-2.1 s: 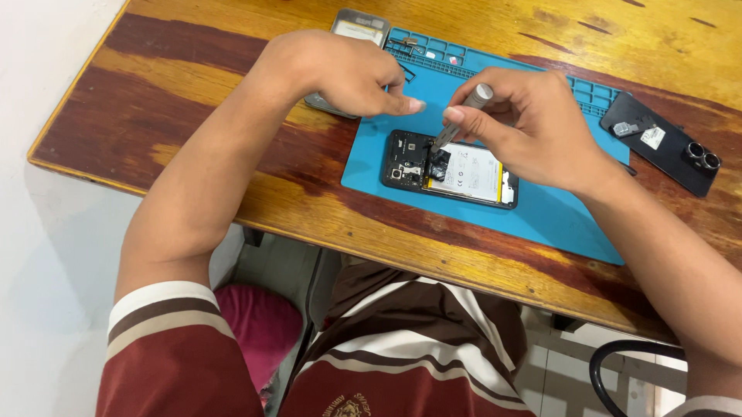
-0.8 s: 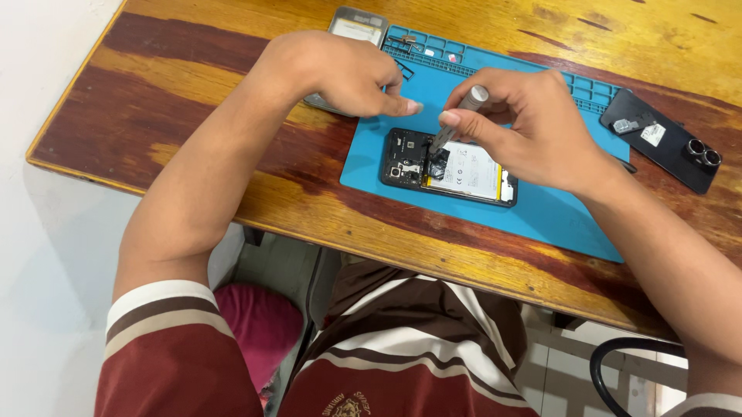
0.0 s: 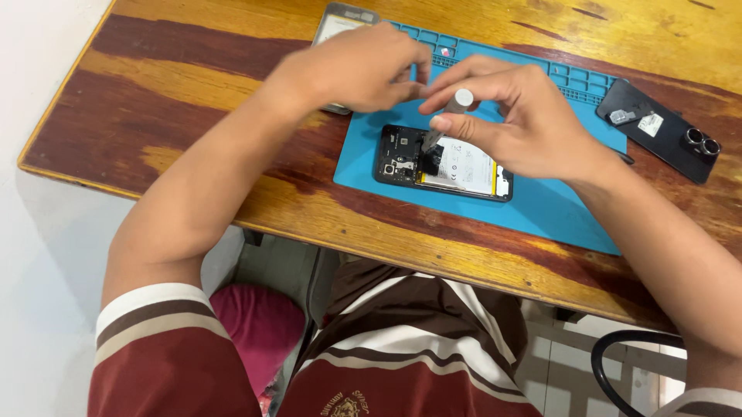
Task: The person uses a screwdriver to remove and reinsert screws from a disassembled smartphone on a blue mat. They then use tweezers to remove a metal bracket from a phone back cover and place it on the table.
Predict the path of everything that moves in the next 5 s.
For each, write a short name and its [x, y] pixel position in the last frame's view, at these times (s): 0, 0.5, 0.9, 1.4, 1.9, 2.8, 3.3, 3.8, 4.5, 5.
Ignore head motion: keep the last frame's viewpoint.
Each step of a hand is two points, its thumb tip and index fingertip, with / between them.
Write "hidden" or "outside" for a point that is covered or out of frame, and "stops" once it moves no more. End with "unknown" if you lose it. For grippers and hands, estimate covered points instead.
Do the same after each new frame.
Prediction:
gray precision screwdriver: [445, 120] [446, 121] [446, 125] [475, 93] [564, 36] [575, 34] [568, 37] [571, 37] [573, 36] [573, 24]
left hand: [418, 99]/[416, 86] [437, 102]/[439, 90] [448, 86]/[438, 80] [466, 19]/[452, 42] [477, 9]/[462, 52] [478, 21]/[462, 54] [477, 17]/[465, 55] [480, 20]/[467, 55] [479, 18]/[466, 56] [480, 46]/[462, 72]
right hand: [435, 126]/[429, 114] [431, 134]/[420, 113] [431, 135]/[422, 116] [473, 111]/[464, 86] [567, 60]/[564, 22] [573, 61]/[565, 24] [570, 62]/[564, 27] [564, 59]/[560, 28] [564, 57]/[562, 27] [568, 45]/[561, 33]

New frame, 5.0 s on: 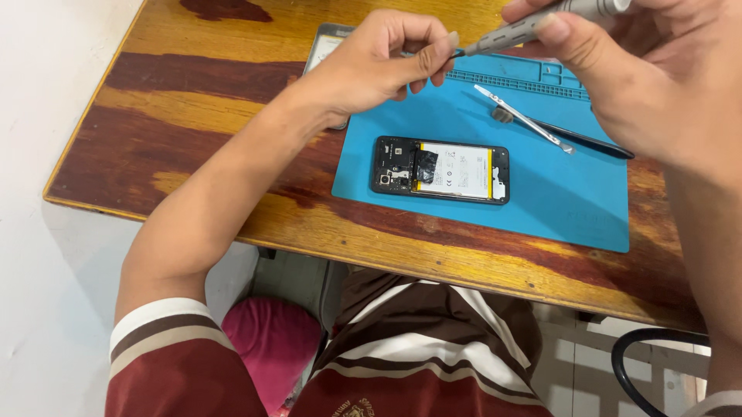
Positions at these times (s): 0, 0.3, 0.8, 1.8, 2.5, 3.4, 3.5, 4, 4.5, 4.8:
gray precision screwdriver: [536, 25] [490, 68] [422, 133] [416, 141] [415, 144] [416, 144] [417, 142] [415, 146] stops
left hand: [454, 52]/[442, 78] [414, 117]/[416, 125] [374, 191]/[389, 170] [370, 191]/[386, 170] stops
right hand: [534, 46]/[525, 35] [496, 62]/[487, 54] [417, 138]/[414, 125] [408, 152]/[403, 132] [407, 155]/[400, 135] [407, 155]/[398, 134] [409, 153]/[401, 133] [406, 159]/[400, 140] stops

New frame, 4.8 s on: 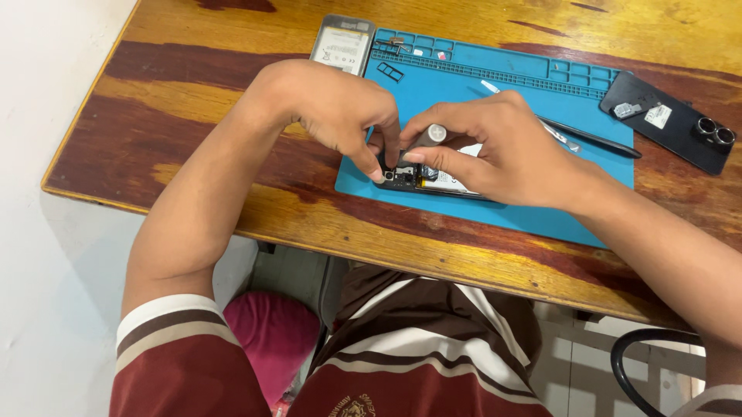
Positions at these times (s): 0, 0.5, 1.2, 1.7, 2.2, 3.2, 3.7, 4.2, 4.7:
gray precision screwdriver: [420, 146] [429, 139] [444, 132] [466, 117] [470, 117] [436, 131] [532, 64] [569, 69] [571, 73]
left hand: [373, 183]/[389, 168] [372, 182]/[391, 169] [377, 183]/[400, 168] [399, 178]/[412, 168] [407, 169]/[409, 160] [389, 165]/[406, 140] [433, 133]/[429, 120] [421, 74]/[431, 91] [423, 64]/[431, 90]
right hand: [414, 159]/[407, 139] [424, 151]/[419, 131] [438, 146]/[433, 124] [457, 132]/[452, 112] [462, 131]/[458, 106] [430, 139]/[426, 121] [534, 68]/[526, 56] [563, 87]/[571, 56] [562, 89]/[571, 54]

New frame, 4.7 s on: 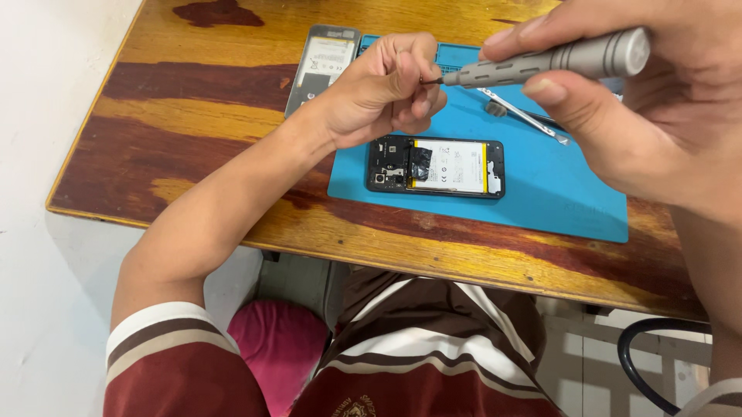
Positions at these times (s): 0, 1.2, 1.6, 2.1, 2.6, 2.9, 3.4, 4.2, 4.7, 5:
gray precision screwdriver: [545, 66] [541, 66] [539, 67] [535, 61] [531, 52] [469, 88] [428, 119] [400, 171] [427, 134] [468, 93]
left hand: [403, 66]/[415, 91] [404, 62]/[414, 94] [408, 68]/[415, 94] [420, 84]/[419, 80] [403, 68]/[415, 92] [367, 149]/[398, 142] [384, 142]/[393, 139] [381, 141]/[384, 134] [375, 169]/[399, 154] [415, 167]/[421, 153]
right hand: [537, 83]/[544, 46] [527, 83]/[540, 45] [525, 84]/[534, 45] [531, 78]/[537, 48] [525, 54]/[532, 30] [467, 83]/[466, 61] [419, 124]/[418, 112] [393, 181]/[385, 172] [418, 139]/[416, 125] [461, 90]/[461, 77]

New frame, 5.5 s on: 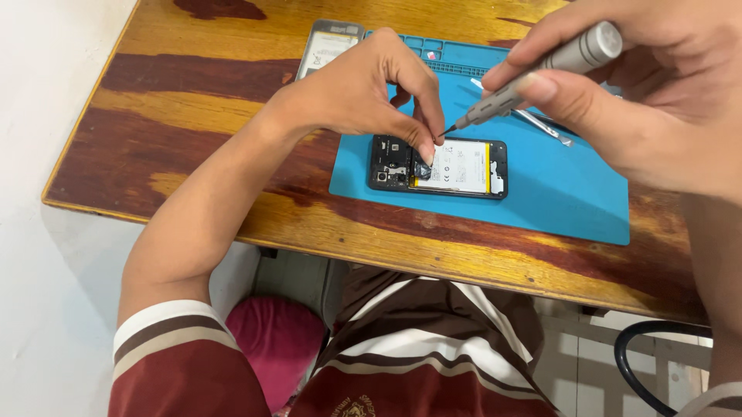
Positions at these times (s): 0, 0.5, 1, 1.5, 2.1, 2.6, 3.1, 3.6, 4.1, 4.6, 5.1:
gray precision screwdriver: [531, 85] [546, 89] [555, 86] [557, 83] [554, 87] [547, 90] [538, 92] [444, 114] [412, 139] stops
left hand: [435, 160]/[435, 141] [437, 149]/[442, 134] [434, 141]/[443, 124] [438, 141]/[445, 129] [437, 142]/[441, 129] [437, 142]/[444, 130] [436, 139]/[443, 128] [380, 178]/[402, 153] [369, 190]/[386, 168] [371, 186]/[375, 168] [368, 178]/[385, 167]
right hand: [526, 81]/[520, 60] [535, 94]/[533, 64] [539, 92]/[538, 62] [540, 88]/[540, 58] [536, 95]/[534, 62] [532, 101]/[528, 66] [522, 95]/[525, 66] [435, 114]/[436, 102] [405, 145]/[405, 129] [403, 152]/[401, 135] [401, 151]/[398, 135]

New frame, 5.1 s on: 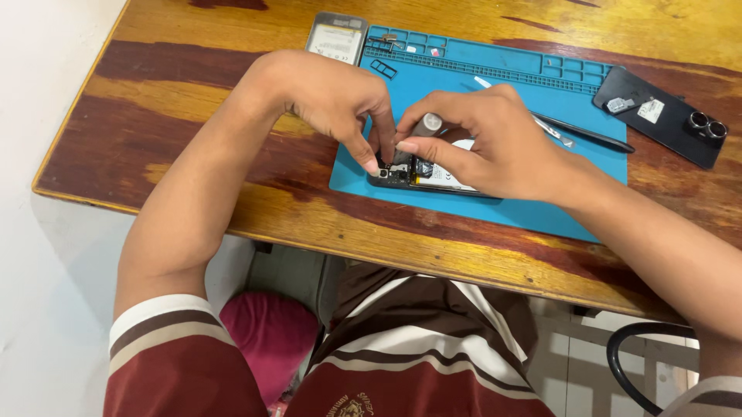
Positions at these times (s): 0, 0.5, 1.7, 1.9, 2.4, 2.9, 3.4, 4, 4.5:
gray precision screwdriver: [416, 137] [415, 138] [417, 137] [414, 136] [413, 142] [412, 147] [430, 122] [604, 107] [578, 118]
left hand: [370, 173]/[387, 163] [370, 173]/[387, 161] [371, 176]/[387, 164] [370, 171]/[385, 157] [369, 164]/[378, 146] [366, 159]/[365, 138] [384, 158]/[391, 120] [476, 192]/[503, 142] [411, 61]/[358, 47]
right hand: [406, 146]/[403, 130] [406, 148]/[404, 133] [409, 147]/[407, 133] [403, 147]/[395, 134] [402, 159]/[385, 141] [403, 164]/[389, 143] [423, 122]/[415, 108] [575, 110]/[574, 96] [564, 129]/[567, 101]

